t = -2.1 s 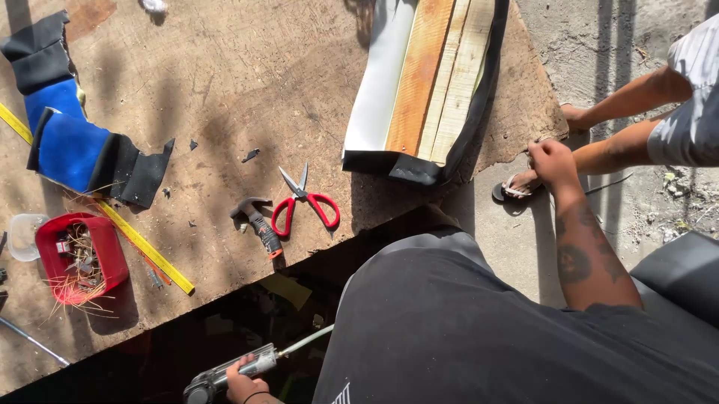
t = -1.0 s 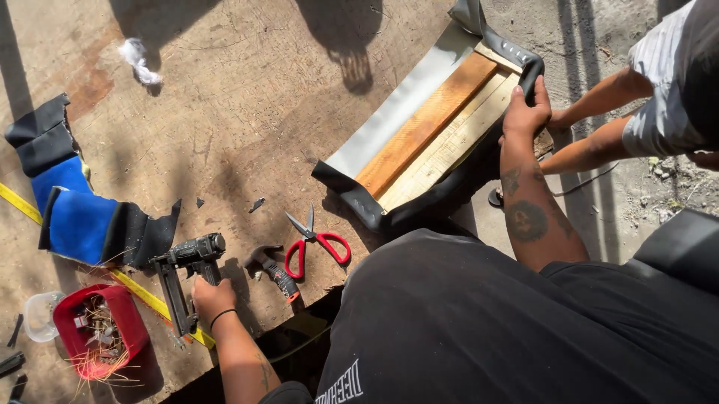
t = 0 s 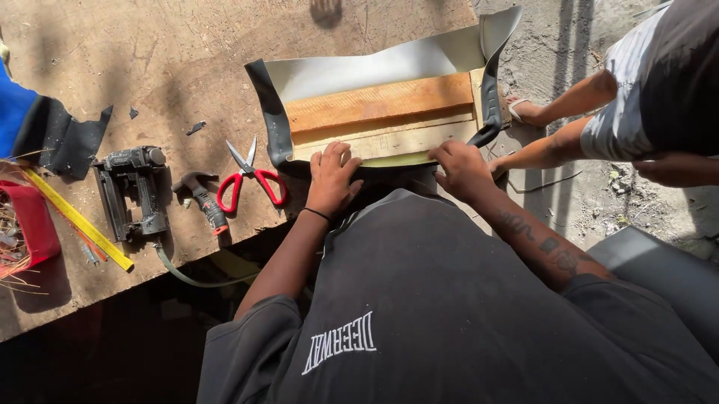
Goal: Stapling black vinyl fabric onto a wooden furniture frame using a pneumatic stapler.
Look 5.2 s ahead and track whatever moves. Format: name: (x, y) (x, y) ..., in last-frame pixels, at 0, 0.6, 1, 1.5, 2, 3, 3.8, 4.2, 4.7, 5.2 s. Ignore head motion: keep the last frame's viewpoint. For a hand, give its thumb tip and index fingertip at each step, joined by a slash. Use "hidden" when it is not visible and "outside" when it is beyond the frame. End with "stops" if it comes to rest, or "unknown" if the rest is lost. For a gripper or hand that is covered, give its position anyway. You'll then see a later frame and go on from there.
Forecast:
wooden frame with black vinyl cover: (380, 112) (383, 116) (377, 86) (375, 58) (380, 97) (381, 128) (345, 83) (347, 83) (345, 90) (344, 99)
left hand: (359, 184)/(358, 163) (357, 182)/(354, 182) (335, 99)/(338, 100) (337, 30)/(329, 36) (335, 120)/(329, 115) (359, 158)/(352, 115) (367, 85)/(336, 64) (357, 79)/(339, 62) (352, 81)/(332, 62) (348, 94)/(330, 72)
right hand: (437, 174)/(432, 155) (422, 181)/(423, 172) (409, 88)/(413, 85) (441, 148)/(436, 142) (420, 352)/(421, 358) (407, 182)/(408, 186) (372, 147)/(371, 126) (375, 148)/(377, 124) (385, 151)/(388, 145) (375, 150)/(381, 152)

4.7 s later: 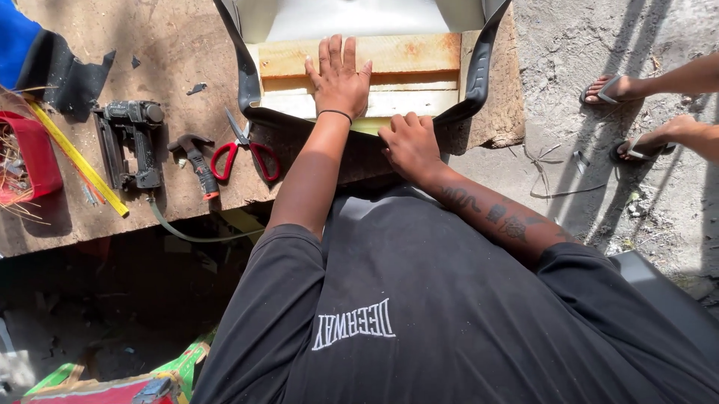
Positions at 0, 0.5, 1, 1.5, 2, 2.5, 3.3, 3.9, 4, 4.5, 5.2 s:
wooden frame with black vinyl cover: (362, 70) (362, 73) (363, 66) (361, 56) (357, 43) (358, 24) (351, 23) (343, 26) (345, 28) (354, 36) (344, 63)
left hand: (369, 64)/(351, 37) (363, 76)/(348, 48) (371, 77)/(365, 66) (347, 119)/(336, 103) (336, 49)/(321, 52) (338, 21)/(325, 21) (341, 7)/(330, 5) (316, 14)/(300, 3) (314, 11)/(304, 6) (318, 41)/(314, 39) (319, 80)/(312, 83)
right hand: (390, 146)/(393, 142) (380, 143)/(386, 145) (386, 125)/(385, 126) (384, 102)/(388, 102) (379, 49)/(381, 49) (346, 21)/(389, 27) outside/(370, 11) (341, 4)/(366, 12) (339, 6)/(364, 15) (341, 34)/(366, 44) (336, 92)/(359, 94)

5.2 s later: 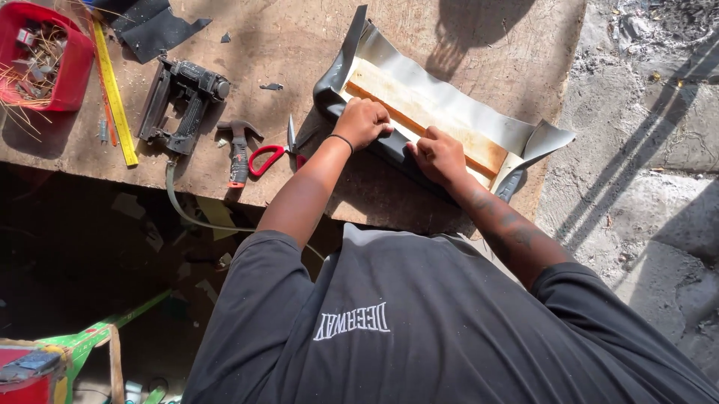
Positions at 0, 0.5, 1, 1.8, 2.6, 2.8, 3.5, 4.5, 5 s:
black pneumatic stapler: (181, 103) (181, 103) (187, 101) (359, 185) (379, 190) (385, 191) (399, 213) (427, 209) (281, 196)
wooden frame with black vinyl cover: (425, 126) (418, 133) (420, 131) (436, 131) (437, 133) (440, 132) (439, 129) (446, 133) (435, 125)
left hand: (394, 128)/(387, 127) (376, 134)/(369, 118) (213, 116)/(169, 89) (366, 201)/(357, 205) (383, 207)/(381, 209) (390, 211)/(388, 216) (408, 231)/(403, 239) (435, 225)/(428, 226) (299, 197)/(295, 201)
right hand: (409, 145)/(426, 155) (404, 165)/(387, 155) (405, 162)/(386, 153) (410, 163)/(398, 151) (417, 152)/(412, 141) (431, 148)/(427, 137) (435, 163)/(440, 155) (456, 193)/(466, 195) (484, 150)/(488, 164)

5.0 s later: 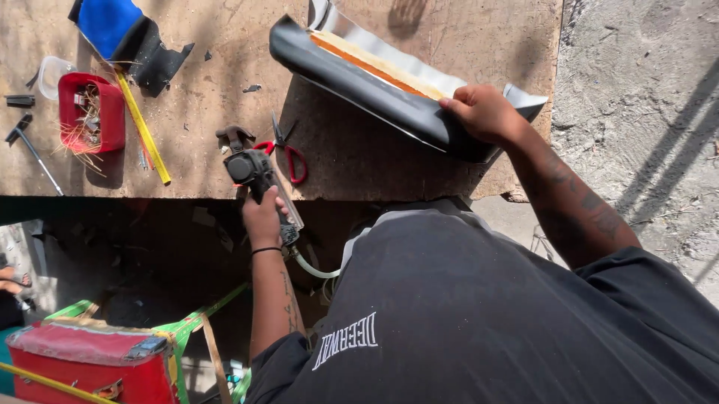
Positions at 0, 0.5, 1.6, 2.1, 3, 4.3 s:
black pneumatic stapler: (258, 189) (199, 151) (208, 153) (208, 153) (208, 153) hidden
wooden frame with black vinyl cover: (388, 90) (375, 79) (363, 102) (500, 98) (487, 178) (505, 140)
left hand: (275, 187)/(273, 191) (227, 155)/(197, 147) (338, 129)/(363, 135) (456, 66)/(437, 74) (411, 59)/(416, 49) (531, 80)/(540, 46)
right hand: (446, 103)/(457, 117) (444, 104)/(445, 107) (387, 138)/(387, 74) (547, 190)/(558, 133) (588, 271)/(558, 264) (572, 182)/(574, 181)

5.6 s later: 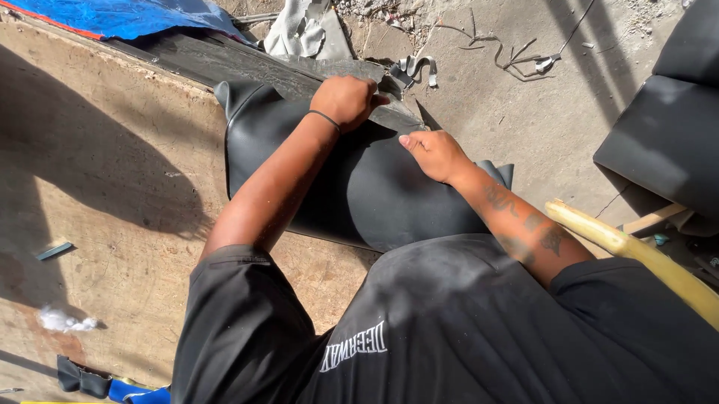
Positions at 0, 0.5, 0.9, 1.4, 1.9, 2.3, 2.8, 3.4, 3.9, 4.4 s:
wooden frame with black vinyl cover: (359, 174) (356, 158) (355, 166) (352, 169) (351, 171) (345, 170) (353, 169) (353, 167) (353, 155) (362, 151)
left hand: (388, 97)/(364, 98) (401, 109)/(375, 99) (404, 125)/(384, 123) (379, 131)/(376, 128) (378, 121)/(378, 121) (387, 215)/(378, 169) (383, 154)/(376, 149) (380, 135)/(383, 134) (400, 104)/(380, 124) (410, 87)/(383, 120)
right hand: (402, 136)/(429, 151) (406, 127)/(432, 145) (409, 134)/(413, 154) (397, 145)/(404, 161) (379, 127)/(391, 149) (380, 127)/(387, 147) (396, 186)/(407, 160) (429, 140)/(413, 159) (370, 164)/(397, 135) (385, 120)/(412, 158)

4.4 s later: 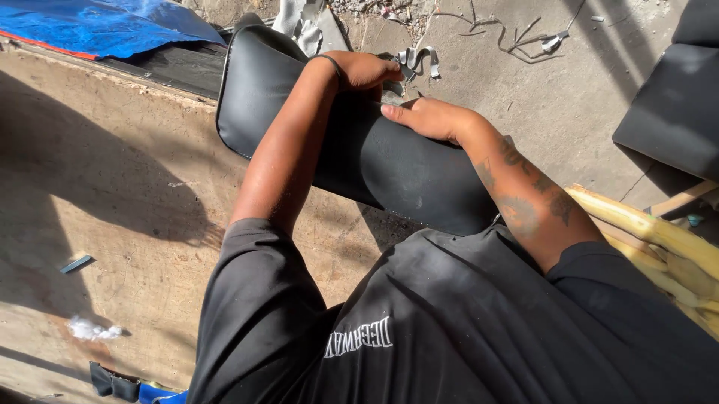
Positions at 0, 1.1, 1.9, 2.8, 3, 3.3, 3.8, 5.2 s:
wooden frame with black vinyl cover: (359, 140) (357, 304) (366, 288) (348, 373) (344, 372) (341, 366) (353, 323) (342, 329)
left hand: (403, 70)/(379, 106) (314, 337)/(317, 319) (325, 308)/(320, 282) (306, 380)/(300, 377) (316, 386)/(303, 374) (331, 384)/(297, 363) (310, 341)/(308, 349) (306, 328)/(311, 321)
right hand: (380, 106)/(412, 144) (330, 286)/(365, 270) (321, 268)/(360, 242) (313, 348)/(348, 322) (314, 330)/(355, 311) (361, 341)/(333, 248) (364, 225)/(383, 230) (310, 331)/(332, 297)

